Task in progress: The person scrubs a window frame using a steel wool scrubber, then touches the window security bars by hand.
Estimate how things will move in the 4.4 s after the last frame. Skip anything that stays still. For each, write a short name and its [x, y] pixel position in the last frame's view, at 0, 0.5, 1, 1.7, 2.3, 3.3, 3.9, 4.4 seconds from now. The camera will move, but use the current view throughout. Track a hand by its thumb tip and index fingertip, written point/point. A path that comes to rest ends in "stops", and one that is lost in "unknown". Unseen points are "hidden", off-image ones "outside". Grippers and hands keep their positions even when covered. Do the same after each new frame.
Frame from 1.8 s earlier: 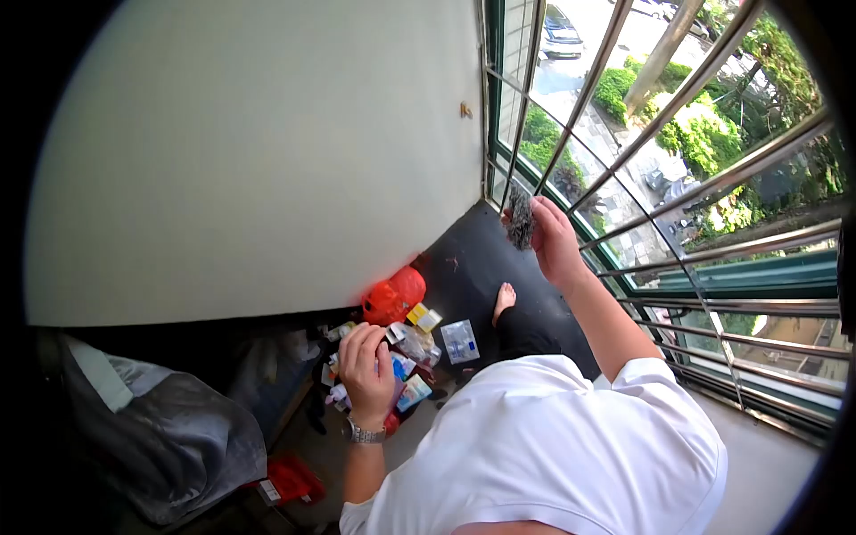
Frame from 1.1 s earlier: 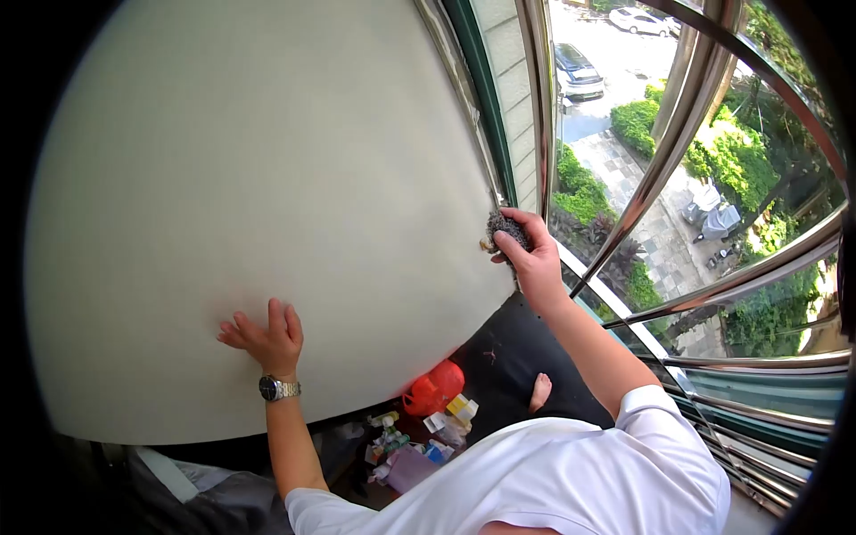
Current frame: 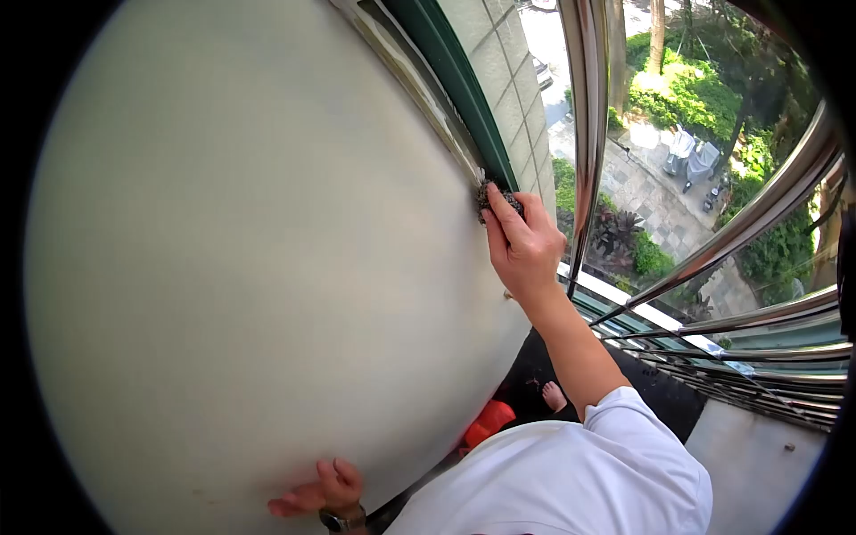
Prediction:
steel wool scrubber: [496, 202] [492, 189] [499, 190] [482, 189] [479, 163] [464, 128] [465, 125] [461, 110]
right hand: [488, 206]/[489, 183] [480, 199]/[480, 176] [487, 196]/[488, 173] [483, 193]/[485, 172] [468, 171]/[470, 149] [451, 143]/[447, 108] [452, 138]/[448, 109] [447, 124]/[440, 99]

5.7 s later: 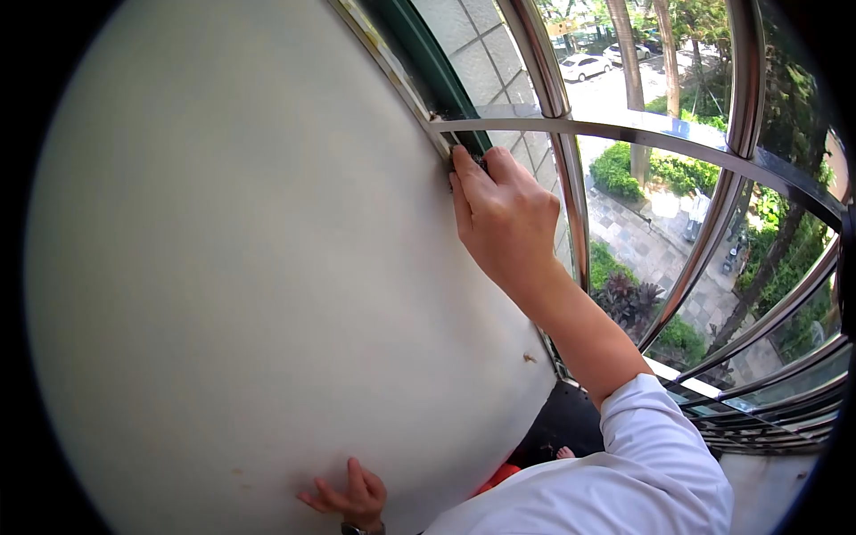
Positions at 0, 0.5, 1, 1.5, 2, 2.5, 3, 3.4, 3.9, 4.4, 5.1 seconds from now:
steel wool scrubber: [475, 163] [458, 147] [482, 182] [460, 144] [473, 172] [490, 196] [515, 248] [507, 226] [501, 215] [496, 238] [469, 194]
right hand: [467, 184]/[465, 157] [451, 158]/[449, 137] [471, 189]/[469, 168] [457, 163]/[452, 141] [469, 182]/[464, 162] [478, 202]/[472, 179] [509, 256]/[509, 237] [497, 233]/[494, 217] [493, 224]/[488, 204] [497, 240]/[500, 220] [475, 188]/[476, 174]

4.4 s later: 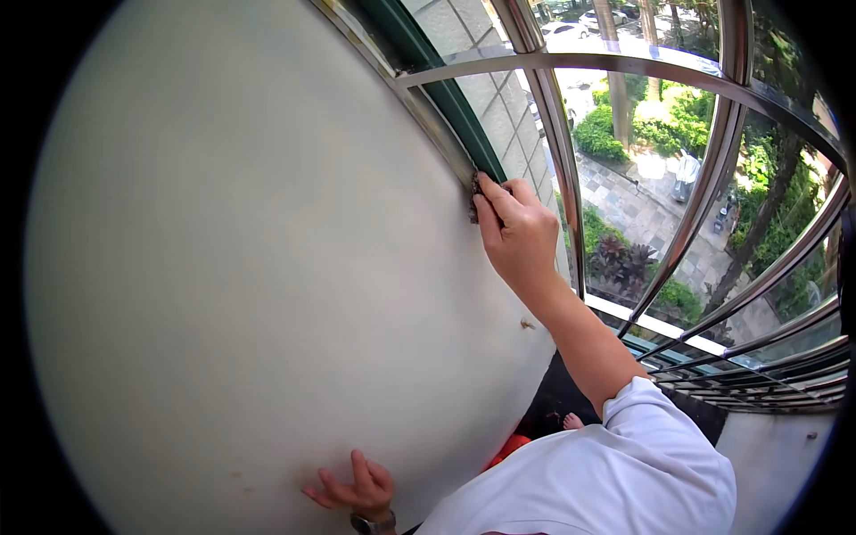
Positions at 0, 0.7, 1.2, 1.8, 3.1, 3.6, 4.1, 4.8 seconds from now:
steel wool scrubber: [479, 198] [445, 152] [466, 179] [447, 158] [550, 296] [528, 276] [515, 258] [515, 264]
right hand: [480, 200]/[482, 178] [450, 145]/[450, 130] [468, 174]/[473, 164] [452, 157]/[457, 137] [558, 277]/[538, 282] [528, 263]/[523, 267] [510, 241]/[507, 250] [512, 248]/[510, 260]

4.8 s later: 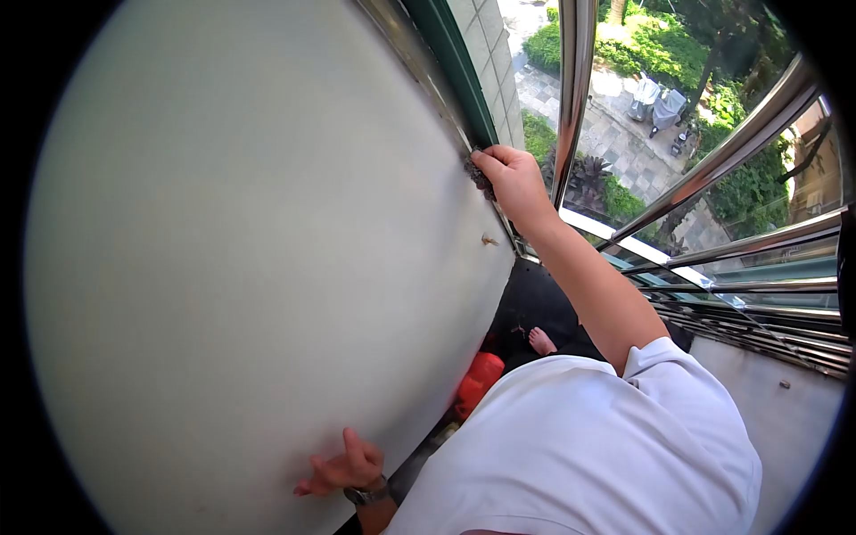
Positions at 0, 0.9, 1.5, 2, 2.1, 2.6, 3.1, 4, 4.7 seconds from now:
steel wool scrubber: [479, 174] [476, 159] [488, 153] [475, 150] [474, 151] [475, 146] [477, 149] [477, 153] [479, 156]
right hand: [475, 154]/[472, 168] [467, 151]/[464, 150] [477, 143]/[483, 136] [469, 142]/[473, 134] [470, 144]/[473, 134] [478, 151]/[480, 144] [479, 159]/[480, 154] stops

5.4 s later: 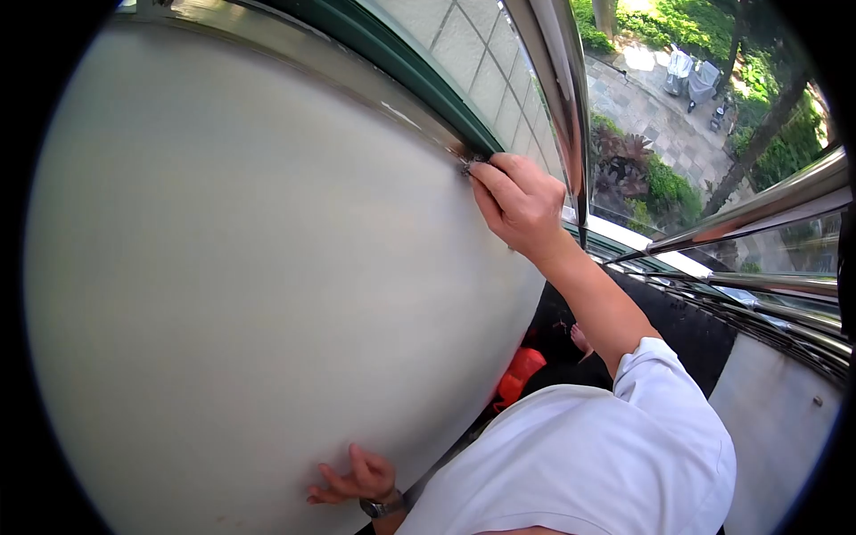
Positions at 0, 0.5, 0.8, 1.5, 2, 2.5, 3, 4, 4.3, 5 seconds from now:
steel wool scrubber: [472, 165] [481, 169] [505, 198] [568, 283] [604, 306] [636, 385] [614, 380] hidden hidden hidden
left hand: [354, 452]/[351, 446] [351, 453]/[348, 448] [351, 453]/[350, 448] [365, 472]/[354, 464] [534, 431]/[539, 417] [620, 400]/[626, 375] [616, 394]/[593, 374] [483, 380]/[466, 358] [478, 372]/[464, 350] [486, 361]/[487, 342]
right hand: [485, 179]/[486, 173] [483, 181]/[484, 174] [512, 208]/[513, 205] [574, 268]/[559, 261] [603, 324]/[603, 270] [629, 406]/[623, 341] [634, 398]/[623, 347] unknown

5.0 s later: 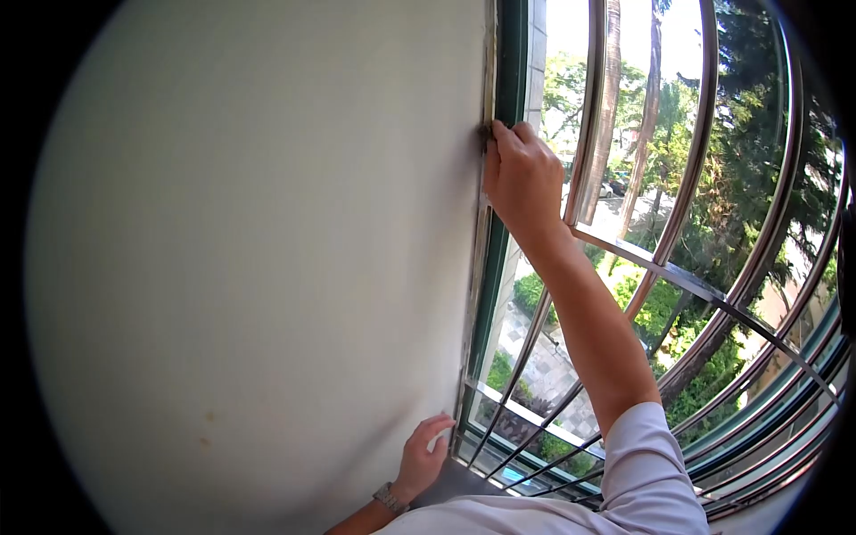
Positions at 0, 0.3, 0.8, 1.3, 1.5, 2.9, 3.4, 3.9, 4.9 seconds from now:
steel wool scrubber: [490, 134] [489, 149] [488, 147] [490, 121] [489, 105] [488, 156] hidden hidden [482, 191]
right hand: [497, 143]/[499, 141] [496, 155]/[498, 143] [498, 152]/[497, 142] [500, 131]/[501, 133] [502, 118]/[501, 113] [506, 161]/[502, 163] unknown

